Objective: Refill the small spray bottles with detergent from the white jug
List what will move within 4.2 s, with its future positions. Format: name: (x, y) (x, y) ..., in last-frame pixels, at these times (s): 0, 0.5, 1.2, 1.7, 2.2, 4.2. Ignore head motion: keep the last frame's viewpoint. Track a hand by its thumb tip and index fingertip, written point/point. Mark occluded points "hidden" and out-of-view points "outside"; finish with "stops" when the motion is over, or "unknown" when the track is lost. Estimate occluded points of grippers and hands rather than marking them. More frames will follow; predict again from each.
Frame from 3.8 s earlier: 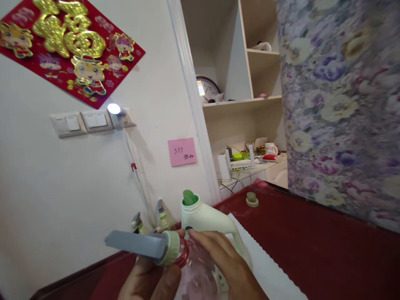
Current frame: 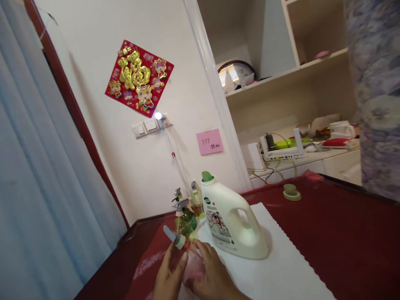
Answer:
pink translucent bottle: (194, 267) (193, 266) (193, 267) (193, 263) (188, 271) (187, 261)
left hand: (182, 250)/(178, 240) (178, 240)/(179, 236) (184, 248)/(180, 240) (189, 251)/(184, 240) (197, 265)/(188, 246) (197, 264)/(189, 247)
right hand: (193, 284)/(192, 240) (193, 284)/(192, 240) (194, 283)/(194, 241) (191, 290)/(197, 236) (200, 251)/(196, 229) unknown

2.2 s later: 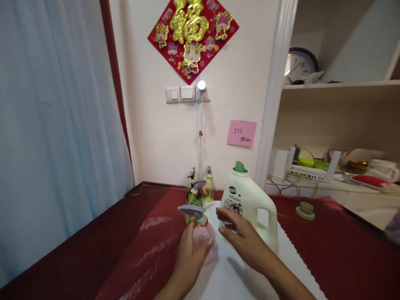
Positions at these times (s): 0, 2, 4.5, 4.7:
pink translucent bottle: (204, 242) (204, 233) (215, 218) (215, 218)
grey and green trigger spray head: (194, 212) hidden (303, 275) (303, 275)
left hand: (208, 239)/(197, 220) (208, 238)/(199, 221) (229, 145)/(225, 160) (215, 154)/(216, 163)

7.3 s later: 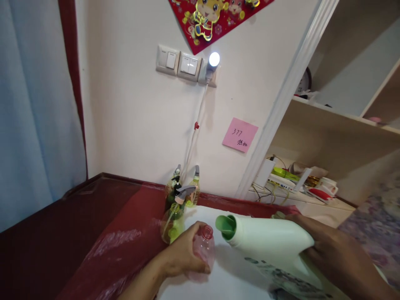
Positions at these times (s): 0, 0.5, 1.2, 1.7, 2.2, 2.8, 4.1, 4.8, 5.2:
white detergent jug: (281, 253) (277, 250) (275, 247) (275, 246) (275, 244) (275, 242) (276, 238) stops
right hand: (306, 241)/(283, 221) (305, 235)/(282, 223) (304, 231)/(278, 216) (304, 230)/(278, 215) (302, 225)/(280, 214) (302, 224)/(279, 213) (304, 221)/(279, 210) (309, 221)/(285, 210) (309, 220)/(286, 211)

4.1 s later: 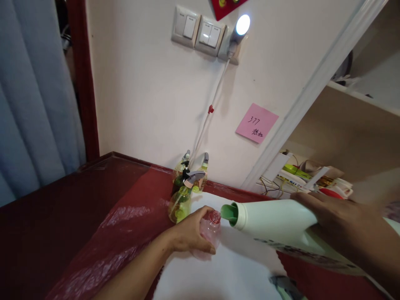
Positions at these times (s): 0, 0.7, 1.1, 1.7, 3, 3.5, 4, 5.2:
right hand: (321, 216)/(294, 203) (327, 218)/(300, 204) (329, 216)/(302, 204) (331, 217)/(303, 203) (333, 215)/(304, 202) stops

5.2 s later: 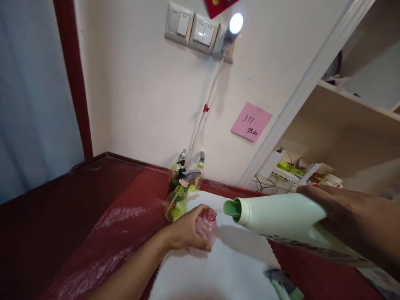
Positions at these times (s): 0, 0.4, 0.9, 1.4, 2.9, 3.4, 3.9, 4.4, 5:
grey and green trigger spray head: (279, 279) (279, 279) (279, 279) (279, 279) (279, 279) (279, 279) (279, 279) (286, 277) (268, 172)
white detergent jug: hidden (292, 223) (293, 223) (293, 223) (307, 218) (272, 207) (269, 201) stops
left hand: (211, 253)/(213, 217) (211, 253)/(213, 217) (211, 252)/(212, 217) (211, 252)/(213, 217) (199, 244)/(208, 215) (200, 241)/(208, 212) (204, 236)/(206, 208) (206, 238)/(207, 209) (208, 248)/(212, 216)

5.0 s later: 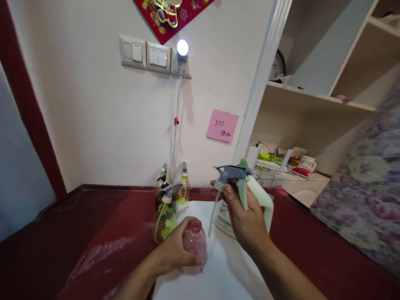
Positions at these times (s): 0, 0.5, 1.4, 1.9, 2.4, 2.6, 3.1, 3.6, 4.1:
pink translucent bottle: (194, 245) (194, 246) (193, 247) (193, 250) (192, 250) (191, 254) stops
grey and green trigger spray head: (232, 176) (212, 185) (202, 220) (200, 226) (192, 217) stops
left hand: (198, 265)/(199, 229) (198, 265)/(199, 228) (201, 266)/(201, 228) (202, 268)/(201, 226) (205, 267)/(203, 225) (207, 248)/(202, 221) (203, 235)/(198, 216) (202, 236)/(201, 219) (201, 232)/(200, 217)
right hand: (229, 186)/(223, 185) (206, 194)/(203, 192) (211, 226)/(206, 212) (205, 219)/(188, 224) (198, 219)/(194, 220) stops

